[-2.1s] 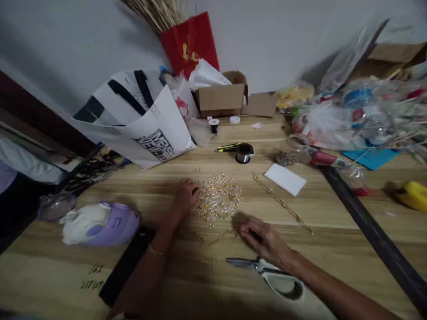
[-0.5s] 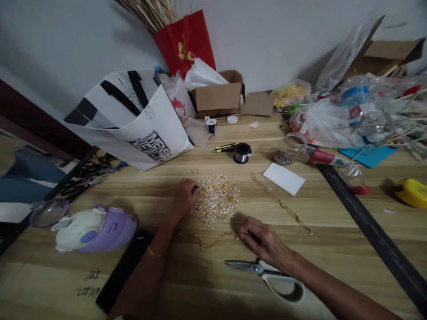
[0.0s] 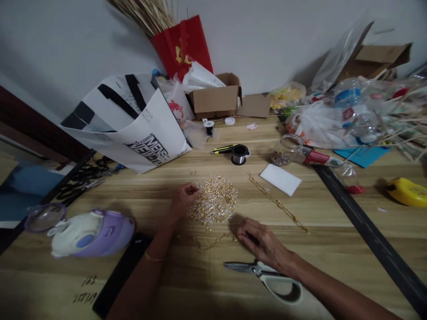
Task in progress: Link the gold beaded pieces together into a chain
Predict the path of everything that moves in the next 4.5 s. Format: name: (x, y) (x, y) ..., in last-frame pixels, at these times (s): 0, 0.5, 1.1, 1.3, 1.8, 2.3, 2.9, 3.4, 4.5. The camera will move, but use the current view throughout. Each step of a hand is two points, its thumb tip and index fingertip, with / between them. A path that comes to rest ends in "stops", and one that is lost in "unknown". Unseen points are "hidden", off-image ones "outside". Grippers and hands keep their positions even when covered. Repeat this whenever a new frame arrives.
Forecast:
small gold bead piece: hidden (206, 188) (205, 195) (205, 196) (206, 196) (216, 204) (235, 224) stops
left hand: (202, 191)/(200, 193) (209, 191)/(209, 191) (204, 196)/(205, 197) (204, 197)/(205, 199) (204, 198)/(206, 200) (215, 204)/(217, 206) (236, 223)/(233, 223) (238, 223)/(234, 221) (236, 229)/(236, 226)
right hand: (241, 235)/(241, 242) (241, 235)/(242, 241) (241, 235)/(242, 241) (240, 235)/(241, 241) (241, 235)/(241, 241) (241, 235)/(241, 240) (243, 229)/(243, 232) stops

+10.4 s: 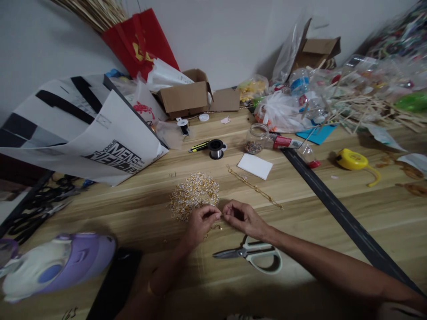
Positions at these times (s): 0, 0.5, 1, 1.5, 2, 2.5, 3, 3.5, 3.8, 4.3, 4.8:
left hand: (220, 214)/(221, 217) (221, 215)/(222, 219) (223, 217)/(223, 221) (221, 216)/(222, 219) (212, 214)/(215, 216) (218, 225)/(218, 229) (217, 227)/(215, 229) (219, 230)/(214, 230) (217, 227)/(214, 230) (213, 228)/(215, 230) (220, 233)/(218, 232)
right hand: (224, 217)/(225, 217) (225, 219)/(227, 220) (224, 221)/(226, 218) (224, 218)/(225, 220) (225, 214)/(228, 217) (226, 211)/(229, 215) (226, 212)/(229, 215) (226, 212)/(229, 214) (226, 212)/(230, 215) (226, 212)/(229, 215) (224, 229)/(224, 233)

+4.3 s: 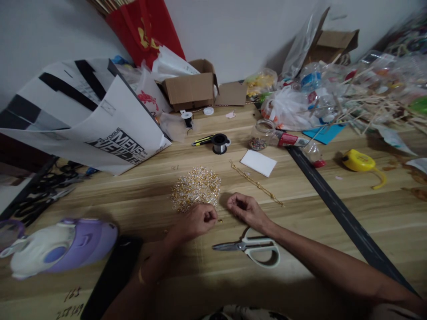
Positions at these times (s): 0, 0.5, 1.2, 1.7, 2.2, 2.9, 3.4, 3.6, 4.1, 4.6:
gold beaded chain: (219, 221) (214, 225) (208, 229) (207, 228) (206, 229) (207, 229) (210, 226) stops
left hand: (213, 221)/(215, 223) (221, 226)/(218, 224) (223, 223)/(220, 218) (221, 221)/(217, 216) (221, 221)/(217, 216) (222, 218)/(220, 217) (225, 217)/(220, 219) (224, 216)/(219, 219) stops
right hand: (228, 206)/(230, 209) (225, 222)/(224, 226) (225, 215)/(225, 218) (224, 218)/(225, 221) (223, 218)/(222, 221) (225, 210)/(227, 214) stops

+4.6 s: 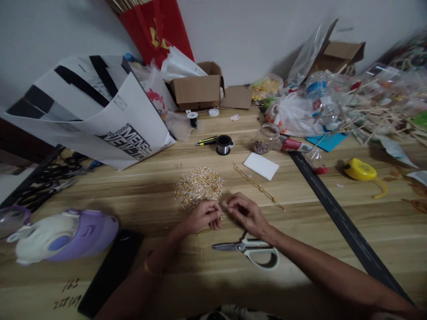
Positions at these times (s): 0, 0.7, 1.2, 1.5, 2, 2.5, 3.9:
gold beaded chain: (212, 224) (208, 229) (202, 231) (201, 232) (210, 229) (219, 224) (222, 221)
left hand: (226, 213)/(221, 217) (223, 214)/(219, 218) (224, 220)/(220, 220) (227, 222)/(223, 221) (227, 217)/(223, 219) (228, 217)/(222, 219) (229, 220)/(223, 221)
right hand: (229, 210)/(229, 211) (229, 218)/(225, 219) (225, 221)/(224, 223) (223, 220)/(224, 222) (224, 214)/(226, 218) (226, 215)/(226, 218) (226, 211)/(230, 215)

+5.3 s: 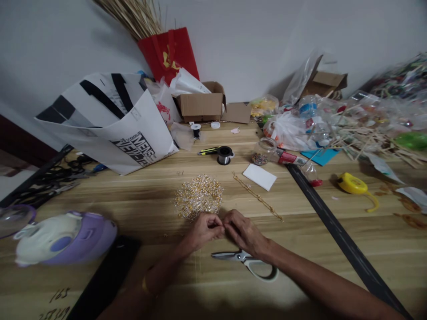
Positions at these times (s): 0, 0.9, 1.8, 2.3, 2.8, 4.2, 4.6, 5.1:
left hand: (229, 231)/(222, 232) (228, 232)/(220, 232) (220, 226)/(223, 230) stops

